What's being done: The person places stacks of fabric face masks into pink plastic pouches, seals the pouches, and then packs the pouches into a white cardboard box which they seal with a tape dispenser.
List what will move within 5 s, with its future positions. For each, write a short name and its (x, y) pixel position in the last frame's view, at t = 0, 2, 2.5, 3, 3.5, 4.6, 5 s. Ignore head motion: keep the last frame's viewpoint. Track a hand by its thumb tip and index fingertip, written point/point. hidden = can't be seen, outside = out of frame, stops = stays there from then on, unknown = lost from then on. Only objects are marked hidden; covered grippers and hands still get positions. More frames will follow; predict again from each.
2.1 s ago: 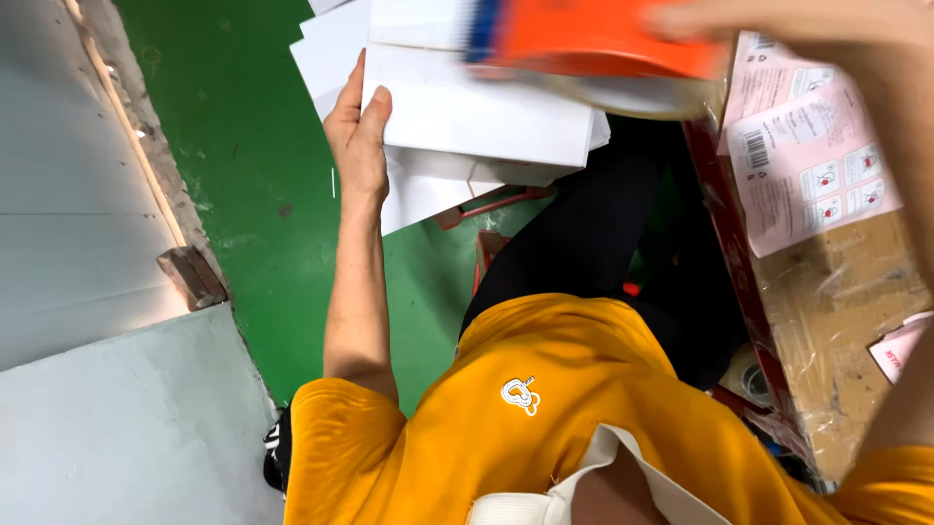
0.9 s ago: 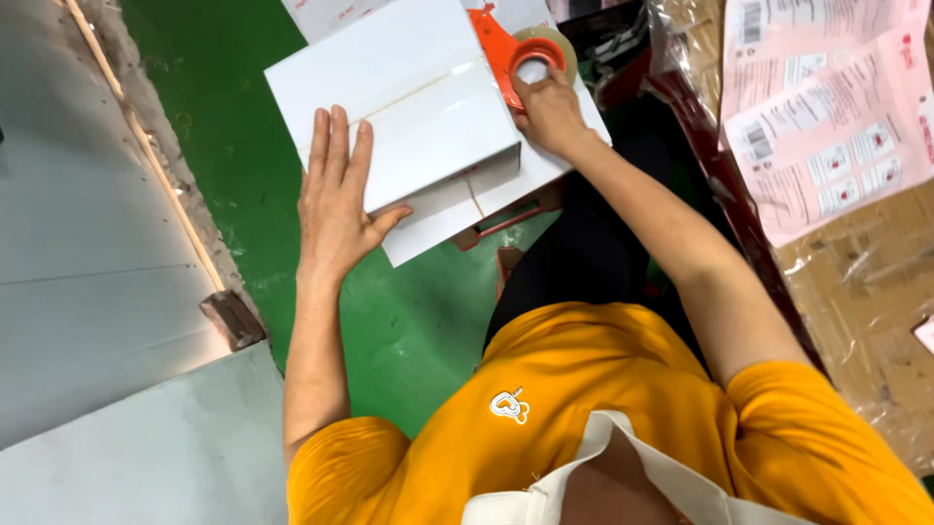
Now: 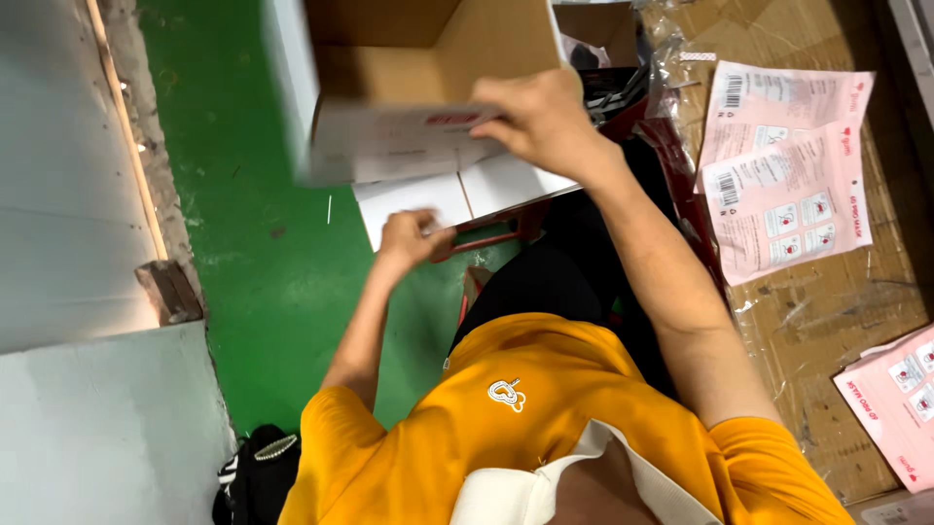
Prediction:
white cardboard box: (423, 80) (375, 132) stops
stack of gray fabric masks: hidden hidden (878, 359) (900, 370) (855, 367) outside (915, 343)
left hand: (444, 201)/(431, 196) (860, 319)/outside (803, 395)/outside (826, 397)/outside (813, 403)/outside (805, 251)/(860, 210) (848, 367)/(871, 313)

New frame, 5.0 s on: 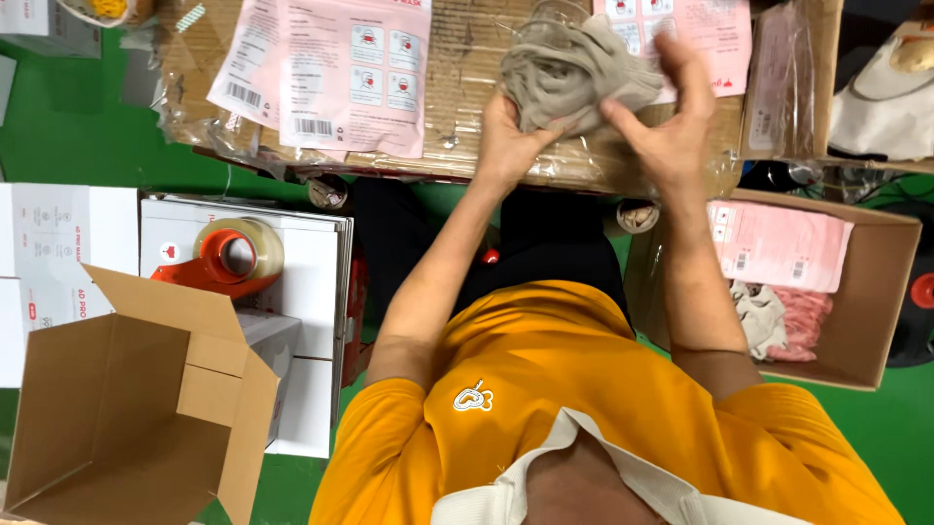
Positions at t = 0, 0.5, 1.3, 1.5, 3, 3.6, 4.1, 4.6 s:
stack of gray fabric masks: (574, 76) (607, 184) (774, 115) (761, 104) hidden hidden hidden hidden
pink plastic pouch: (683, 36) (683, 36) (708, 13) (759, 5) (670, 88) (371, 45) (401, 44) (401, 44)
stack of gray fabric masks: hidden hidden outside outside outside outside outside (604, 101)
left hand: (579, 130)/(555, 82) (579, 171)/(614, 150) (691, 88)/(698, 79) (700, 28)/outside (657, 72)/(663, 55) outside (562, 26)/outside (597, 183)/(569, 45)
right hand: (612, 94)/(666, 30) (598, 157)/(662, 83) (732, 127)/(756, 99) (754, 91)/(815, 64) (683, 72)/(699, 73) unknown

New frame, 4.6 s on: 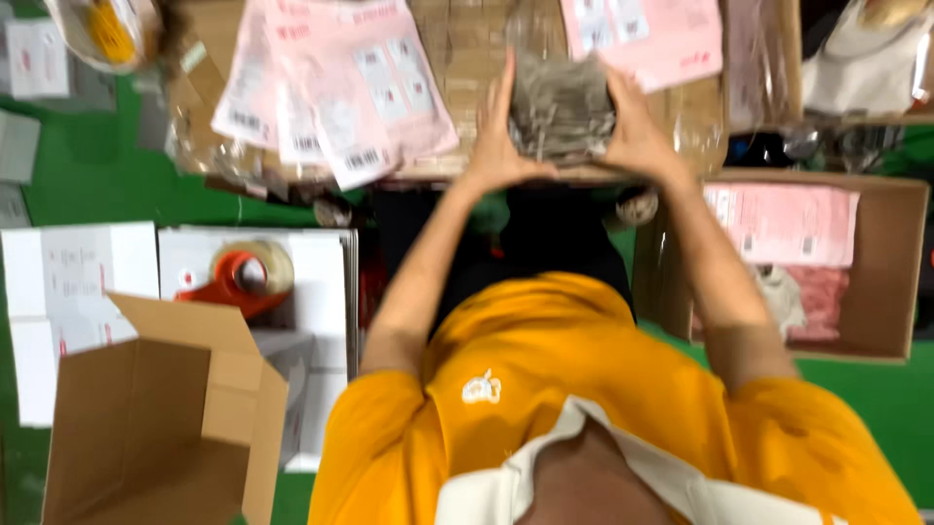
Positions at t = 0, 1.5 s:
stack of gray fabric masks: (562, 109) (582, 82)
left hand: (567, 186)/(520, 62) (508, 117)/(560, 51)
right hand: (567, 166)/(595, 58) (619, 46)/(631, 16)

